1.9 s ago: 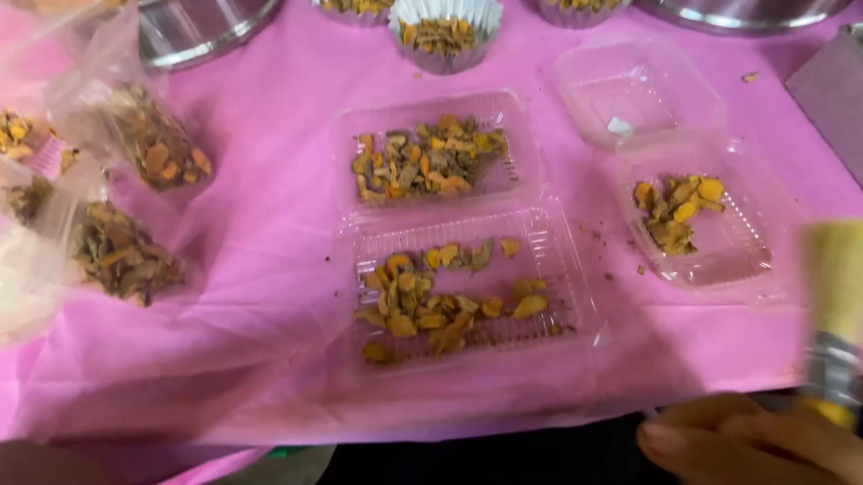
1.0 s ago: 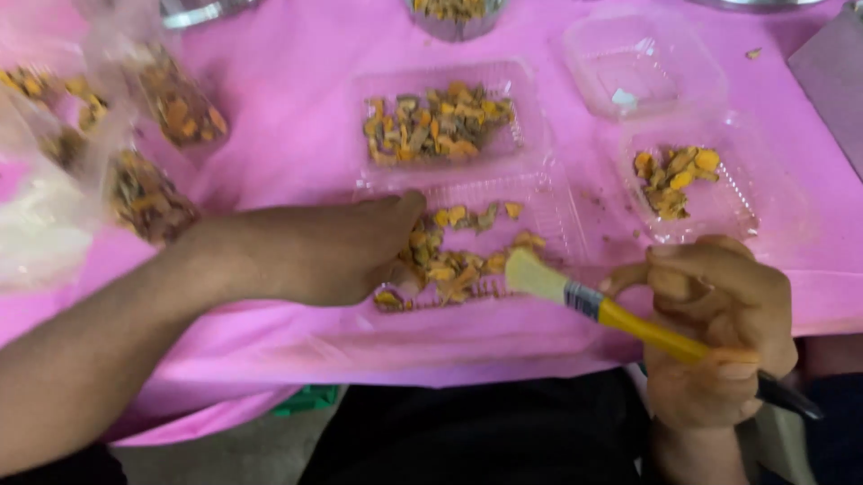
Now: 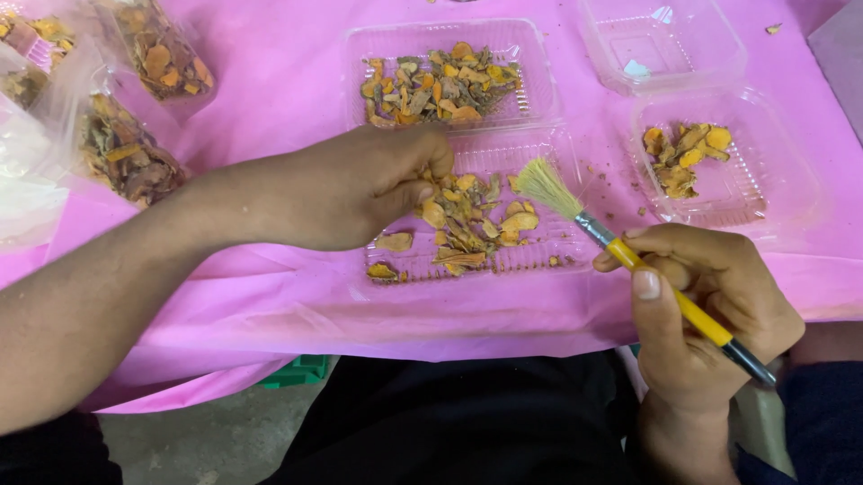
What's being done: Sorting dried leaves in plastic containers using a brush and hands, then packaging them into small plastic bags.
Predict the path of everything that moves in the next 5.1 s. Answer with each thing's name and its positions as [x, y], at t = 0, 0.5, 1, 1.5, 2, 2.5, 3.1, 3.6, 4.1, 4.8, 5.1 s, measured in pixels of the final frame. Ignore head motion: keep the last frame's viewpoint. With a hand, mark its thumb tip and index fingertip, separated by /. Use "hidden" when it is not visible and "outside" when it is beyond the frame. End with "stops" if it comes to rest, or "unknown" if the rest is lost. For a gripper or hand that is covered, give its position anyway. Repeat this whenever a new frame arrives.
yellow-handled paintbrush: [634, 264] [630, 266] [616, 287] [585, 249] [647, 195] [534, 210] [681, 230] [590, 195] [751, 119] [558, 222] [562, 212]
long grey-brown dried slice: hidden [429, 180] [465, 187] [462, 187] [481, 185] [479, 213] [468, 154] [493, 186] hidden hidden hidden
tan oblong dried slice: [395, 241] [395, 241] [395, 241] [395, 241] [395, 241] [395, 241] [395, 241] [394, 239] [392, 237] [482, 230] [487, 222]
left hand: [424, 196]/[427, 200] [401, 203]/[381, 212] [453, 193]/[415, 210] [452, 187]/[414, 205] [452, 198]/[409, 214] [460, 212]/[419, 233] [429, 158]/[379, 184] [456, 178]/[409, 210] [384, 238]/[345, 240] [449, 245]/[479, 254] [454, 232]/[458, 253]
right hand: [650, 260]/[650, 233] [644, 258]/[643, 237] [663, 307]/[646, 260] [625, 247]/[608, 230] [647, 222]/[627, 189] [502, 222]/[495, 204] [728, 254]/[691, 217] [536, 211]/[562, 163] [700, 114]/[695, 99] [486, 236]/[513, 207] [496, 222]/[523, 201]

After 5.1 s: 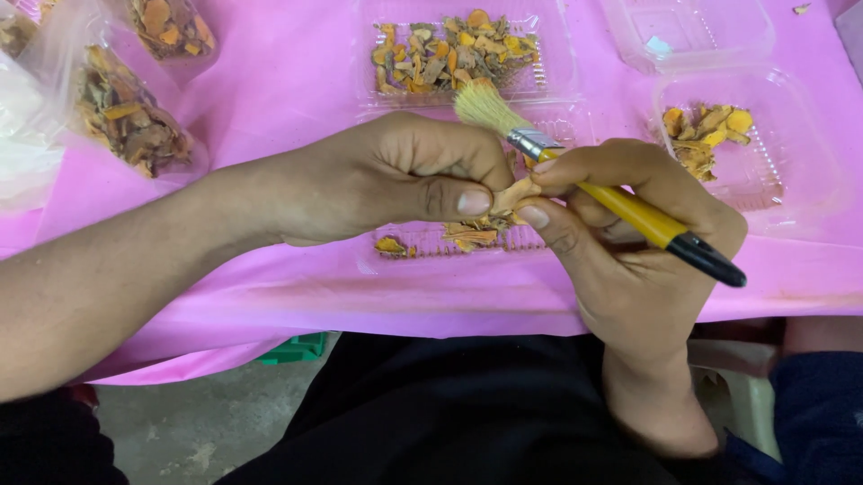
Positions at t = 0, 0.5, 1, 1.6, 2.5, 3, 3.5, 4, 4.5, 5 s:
yellow-handled paintbrush: [596, 186] [667, 259] [689, 206] [593, 178] [650, 236] [601, 174] [587, 163] [574, 154] [567, 173] [642, 264]
tan oblong dried slice: [512, 195] [509, 170] [509, 186] [530, 173] [496, 134] [531, 177] hidden hidden hidden hidden
yellow-orange dried slice: hidden hidden hidden hidden hidden hidden hidden hidden [501, 183] [478, 161]
left hand: [485, 202]/[484, 226] [483, 180]/[462, 204] [491, 191]/[449, 205] [469, 189]/[475, 199] [483, 132]/[434, 163] [497, 180]/[474, 202] [474, 198]/[461, 209] [481, 205]/[471, 218] [480, 192]/[451, 210] [460, 159]/[404, 173]
right hand: [524, 196]/[554, 174] [729, 251]/[775, 302] [800, 195]/[710, 201] [549, 178]/[575, 177] [714, 282]/[663, 211] [536, 180]/[561, 165] unknown

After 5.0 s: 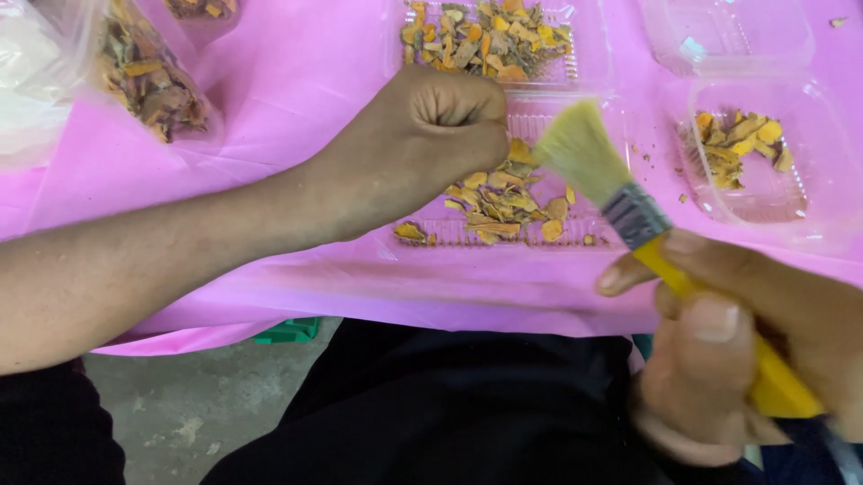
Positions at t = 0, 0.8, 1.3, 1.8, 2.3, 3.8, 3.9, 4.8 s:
yellow-handled paintbrush: [674, 269] [612, 189] [710, 251] [746, 205] [802, 103] [727, 277] [646, 259] [653, 178]
yellow-orange dried slice: [520, 151] [552, 175] [533, 139] [549, 142] [739, 101] hidden hidden hidden
bright orange dried slice: hidden hidden hidden hidden hidden [526, 144] [520, 147] [549, 178]
left hand: [499, 149]/[443, 158] [539, 182]/[515, 207] [522, 150]/[487, 172] [533, 147]/[502, 174] [481, 147]/[489, 157] [520, 136]/[478, 163] [519, 133]/[470, 165] [544, 177]/[523, 200]
right hand: [640, 264]/[606, 228] [559, 184]/[579, 178] [763, 279]/[734, 244] [770, 221]/[738, 191] [743, 114]/[754, 114] [706, 290]/[716, 300] [645, 266]/[589, 257] [610, 196]/[615, 178]

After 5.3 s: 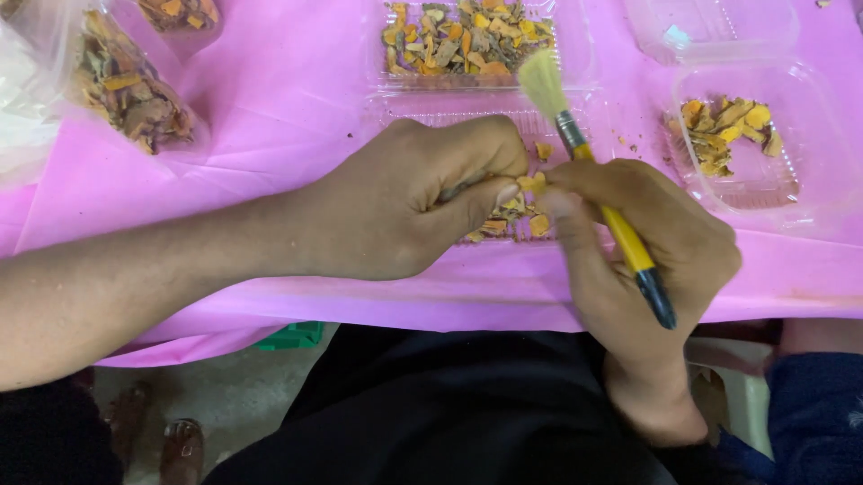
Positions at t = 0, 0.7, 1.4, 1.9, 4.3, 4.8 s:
yellow-handled paintbrush: [597, 185] [710, 242] [687, 186] [669, 141] hidden hidden
bright orange dried slice: [531, 185] [525, 150] [687, 129] hidden hidden hidden
small pale yellow dried slice: hidden hidden [447, 151] [465, 147] [466, 138] [466, 138]
left hand: [507, 186]/[493, 202] [501, 152]/[472, 177] [445, 159]/[425, 161] [448, 159]/[411, 170] [454, 162]/[440, 185] [468, 158]/[434, 175]
right hand: [561, 186]/[567, 182] [710, 238]/[675, 199] unknown

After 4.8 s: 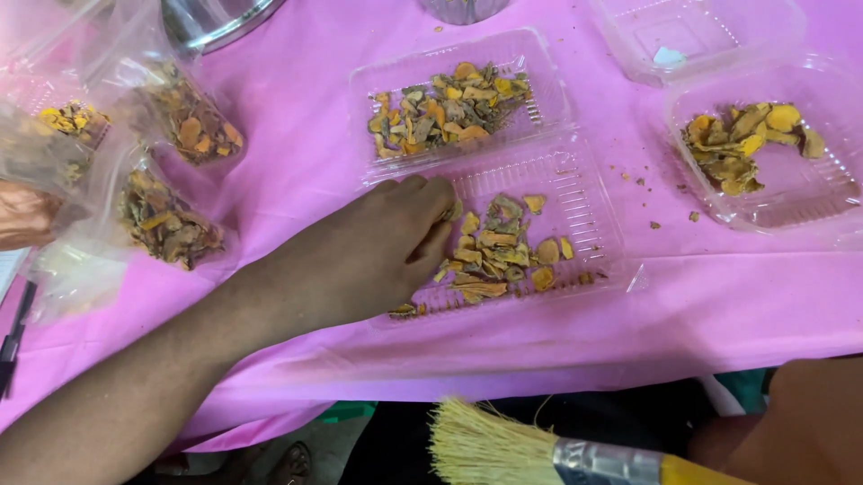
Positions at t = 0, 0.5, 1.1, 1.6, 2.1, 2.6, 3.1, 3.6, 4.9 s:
yellow-handled paintbrush: hidden [665, 481] [753, 253] [641, 313] [596, 300] [537, 211] [641, 204] [778, 195] [542, 251]
small pale yellow dried slice: [453, 210] [453, 209] [454, 209] [449, 195] [442, 187] [499, 259] hidden hidden hidden
rounded orange dried slice: hidden hidden hidden hidden hidden hidden hidden [450, 248] [478, 283]
left hand: [459, 228]/[430, 248] [454, 231]/[433, 254] [454, 231]/[412, 251] [450, 206]/[399, 239] [442, 204]/[383, 235] [475, 256]/[529, 268] [449, 248]/[420, 257] [413, 253]/[398, 258] [460, 277]/[462, 297]

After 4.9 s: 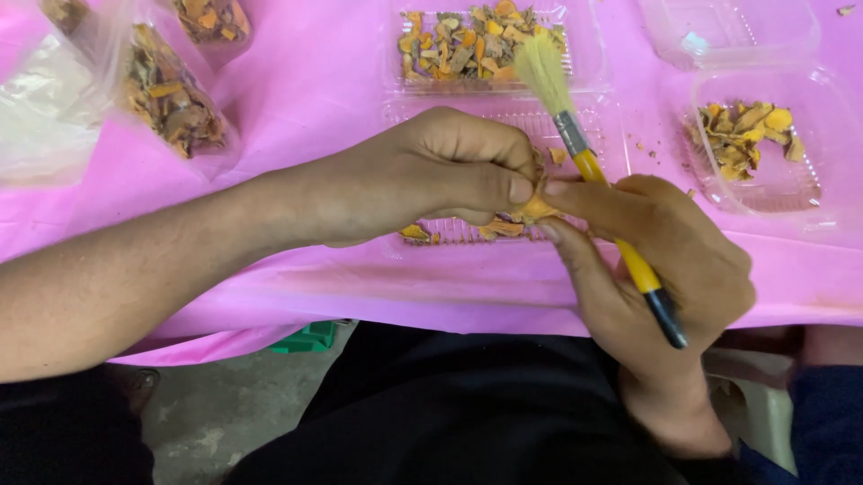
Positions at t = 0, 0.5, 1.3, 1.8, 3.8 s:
yellow-handled paintbrush: [600, 186] [663, 196] [671, 170] hidden [684, 256]
rounded orange dried slice: [535, 206] [542, 179] [561, 176] [820, 111] hidden
left hand: [534, 192]/[518, 217] [532, 179]/[515, 199] [545, 171]/[567, 183] [479, 228]/[471, 221] [517, 145]/[532, 149]
right hand: [540, 210]/[565, 197] [664, 178]/[640, 168] [665, 190]/[629, 160] [819, 185]/[819, 166] [749, 261]/[780, 284]

